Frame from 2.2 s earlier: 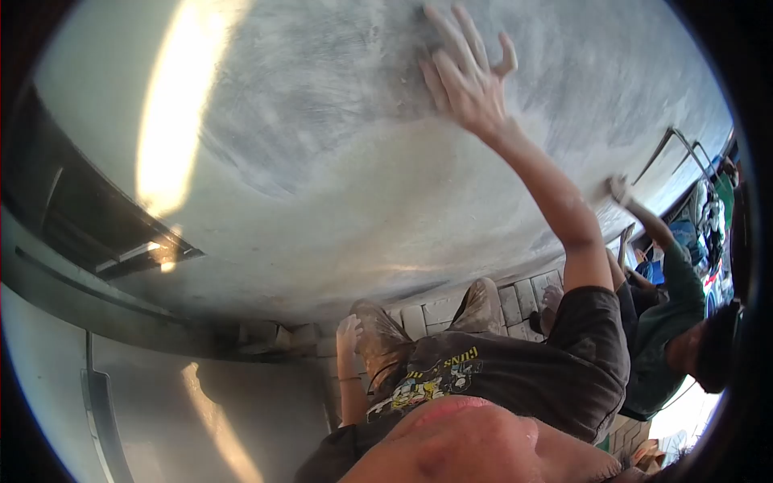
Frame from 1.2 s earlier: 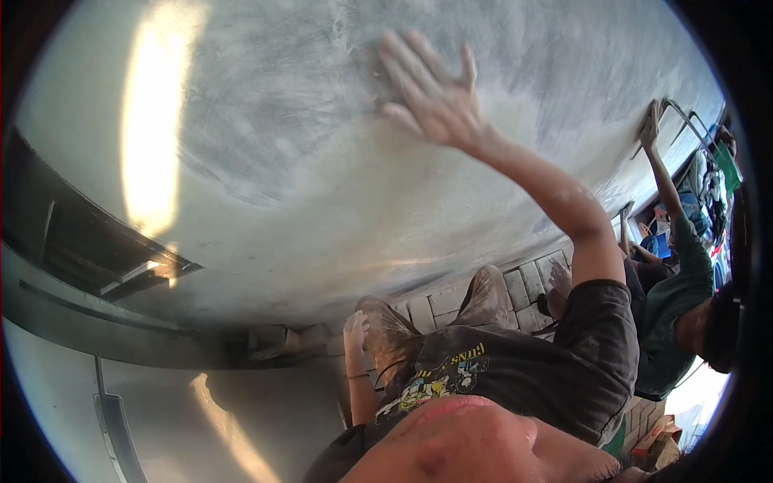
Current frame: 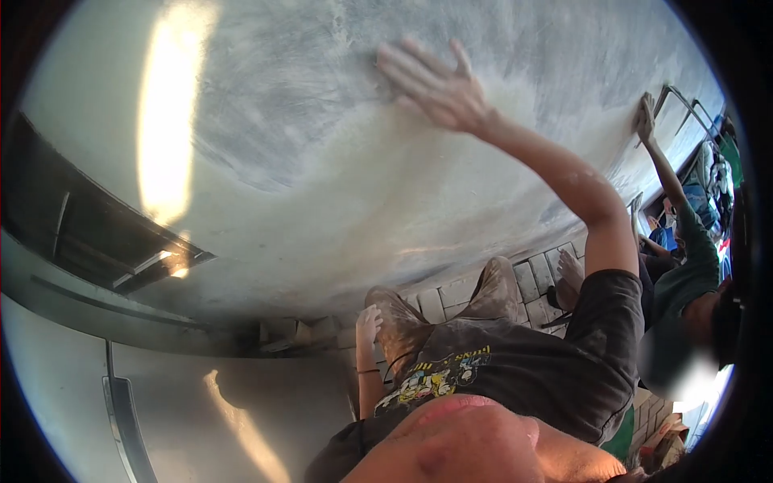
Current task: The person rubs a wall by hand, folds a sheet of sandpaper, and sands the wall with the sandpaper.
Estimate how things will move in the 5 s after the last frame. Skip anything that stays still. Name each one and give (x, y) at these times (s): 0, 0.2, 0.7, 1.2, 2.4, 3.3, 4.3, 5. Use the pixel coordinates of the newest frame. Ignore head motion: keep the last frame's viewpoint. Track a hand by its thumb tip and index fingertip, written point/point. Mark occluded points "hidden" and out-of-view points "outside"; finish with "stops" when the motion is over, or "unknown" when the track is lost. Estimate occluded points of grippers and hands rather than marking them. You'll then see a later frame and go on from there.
small folded sandpaper sheet: hidden hidden hidden (415, 295) (434, 287) (429, 287) (416, 291) (414, 290)
left hand: (373, 307)/(373, 305) (366, 310)/(367, 308) (382, 303)/(383, 301) (413, 288)/(421, 279) (434, 293)/(427, 280) (424, 292)/(423, 280) (424, 291)/(425, 281) (430, 294)/(433, 282)

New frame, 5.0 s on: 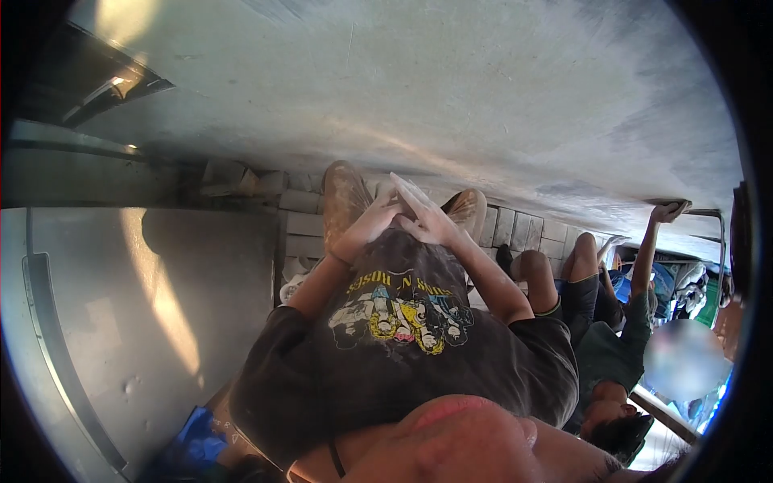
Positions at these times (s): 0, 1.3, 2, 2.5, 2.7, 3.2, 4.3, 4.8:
small folded sandpaper sheet: (389, 192) (387, 198) (392, 205) (400, 211) (396, 205) (387, 203) hidden hidden
left hand: (404, 203)/(411, 192) (387, 198)/(399, 192) (391, 201)/(405, 203) (395, 208)/(408, 210) (394, 216)/(404, 209) (394, 215)/(404, 195) (399, 217)/(409, 195) (405, 217)/(416, 201)
right hand: (401, 220)/(396, 180) (391, 220)/(384, 193) (399, 227)/(389, 206) (402, 235)/(391, 214) (395, 234)/(389, 202) (391, 238)/(389, 186) (396, 212)/(400, 173) (397, 217)/(408, 176)

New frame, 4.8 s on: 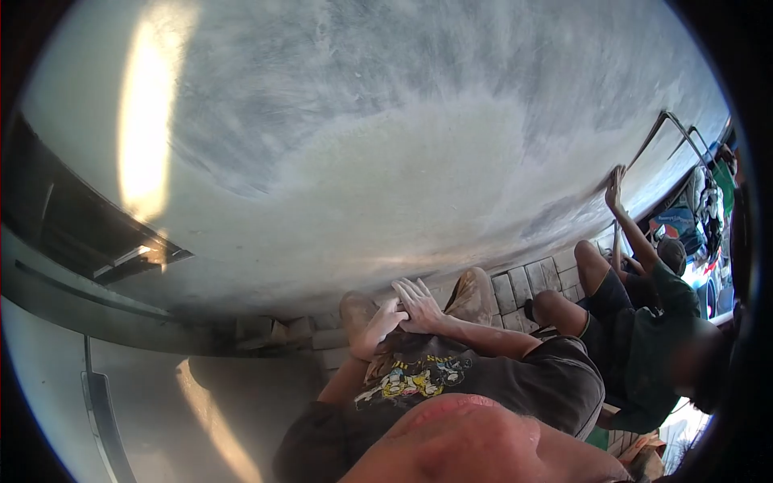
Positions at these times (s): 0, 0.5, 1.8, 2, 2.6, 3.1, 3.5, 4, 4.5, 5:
small folded sandpaper sheet: hidden hidden (495, 122) (502, 120) (494, 121) (508, 95) (503, 97) (485, 132) (508, 66) (519, 63)
left hand: (408, 315)/(413, 300) (382, 295)/(386, 282) (355, 291)/(348, 279) (366, 297)/(360, 284) (373, 293)/(368, 282) (371, 295)/(365, 283) (368, 296)/(362, 283) (371, 292)/(364, 279) stops
right hand: (402, 318)/(397, 283) (419, 258)/(435, 216) (465, 120)/(517, 103) (467, 119)/(519, 104) (462, 114)/(515, 97) (455, 110)/(507, 87) (455, 106)/(508, 86) (438, 130)/(481, 97) (454, 85)/(497, 50) (463, 70)/(514, 42)

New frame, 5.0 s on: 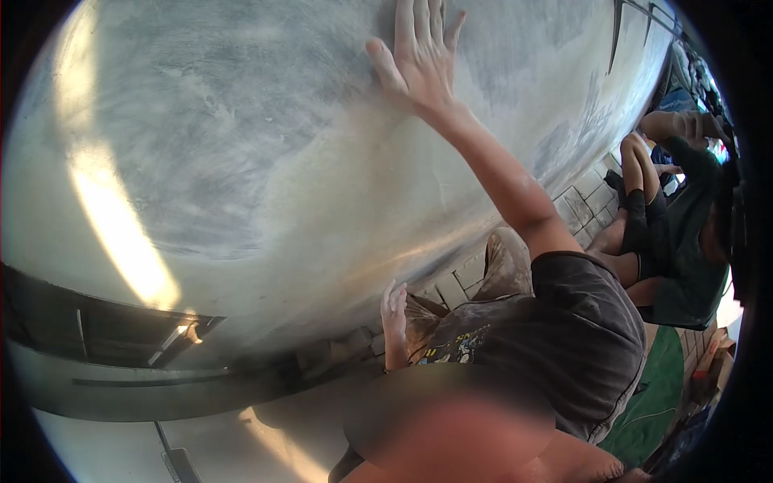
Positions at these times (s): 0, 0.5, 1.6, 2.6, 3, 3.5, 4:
small folded sandpaper sheet: (423, 17) (416, 36) (409, 36) (396, 37) (408, 78) (424, 86) (427, 97)
left hand: (402, 292)/(393, 280) (399, 298)/(378, 289) (398, 297)/(377, 287) (402, 296)/(382, 287) (408, 292)/(387, 280) (403, 296)/(382, 287) (401, 292)/(382, 283)
right hand: (367, 56)/outside (363, 71)/(400, 12) (357, 72)/(380, 11) (338, 71)/(350, 9) (362, 116)/(377, 61) (379, 120)/(395, 69) (382, 121)/(399, 69)

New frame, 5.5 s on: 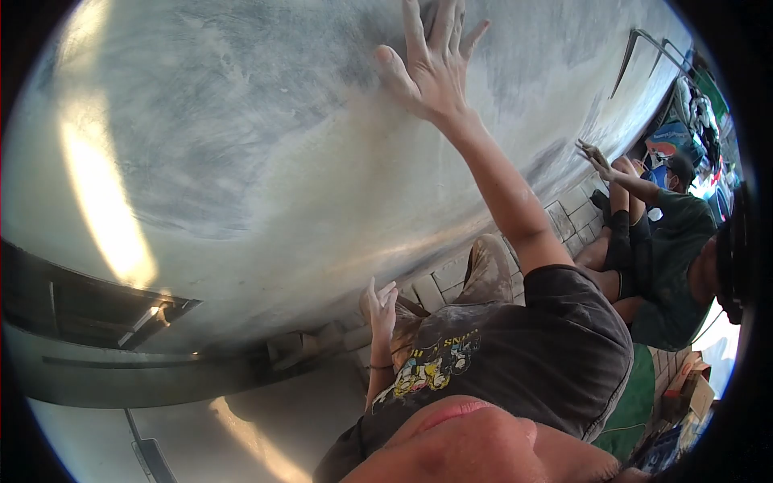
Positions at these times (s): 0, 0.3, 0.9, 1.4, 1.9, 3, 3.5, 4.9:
small folded sandpaper sheet: (436, 24) (444, 87) (448, 67) (452, 89) (443, 115) (430, 259) (457, 118) (442, 73)
left hand: (394, 291)/(372, 278) (395, 294)/(373, 281) (395, 297)/(371, 286) (400, 288)/(372, 276) (410, 289)/(383, 274) (406, 297)/(385, 283) (390, 295)/(368, 283) (404, 292)/(391, 277)
right hand: (377, 56)/outside (394, 111)/(417, 62) (392, 95)/(415, 44) (397, 115)/(412, 68) (404, 138)/(410, 101) (452, 222)/(414, 227) (427, 136)/(466, 95) (391, 112)/(397, 62)

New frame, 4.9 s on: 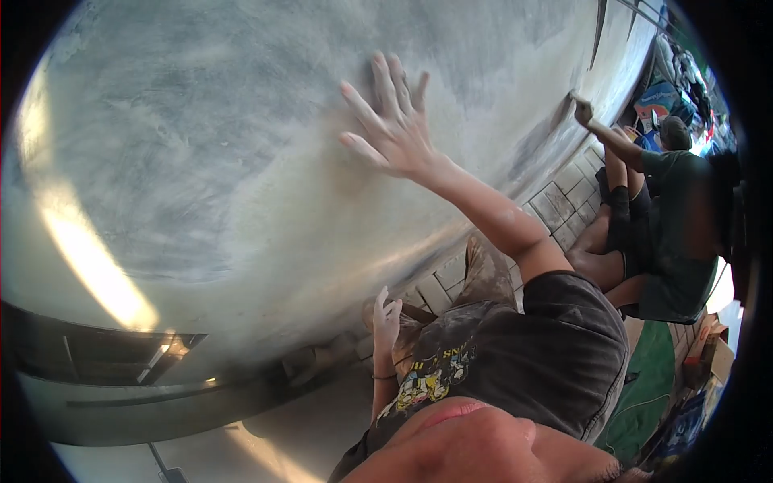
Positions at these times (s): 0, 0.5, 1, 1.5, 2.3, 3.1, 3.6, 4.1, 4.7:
small folded sandpaper sheet: (388, 85) (382, 61) (380, 55) (383, 78) (387, 112) (316, 59) (349, 81) (362, 59) (373, 61)
left hand: (400, 302)/(385, 288) (403, 299)/(388, 285) (410, 297)/(394, 281) (412, 301)/(394, 285) (407, 304)/(391, 289) (409, 305)/(391, 290) (393, 312)/(379, 300) (374, 327)/(361, 316) (367, 323)/(354, 313)
right hand: (342, 137)/(339, 83) (328, 114)/(321, 58) (324, 114)/(319, 58) unknown

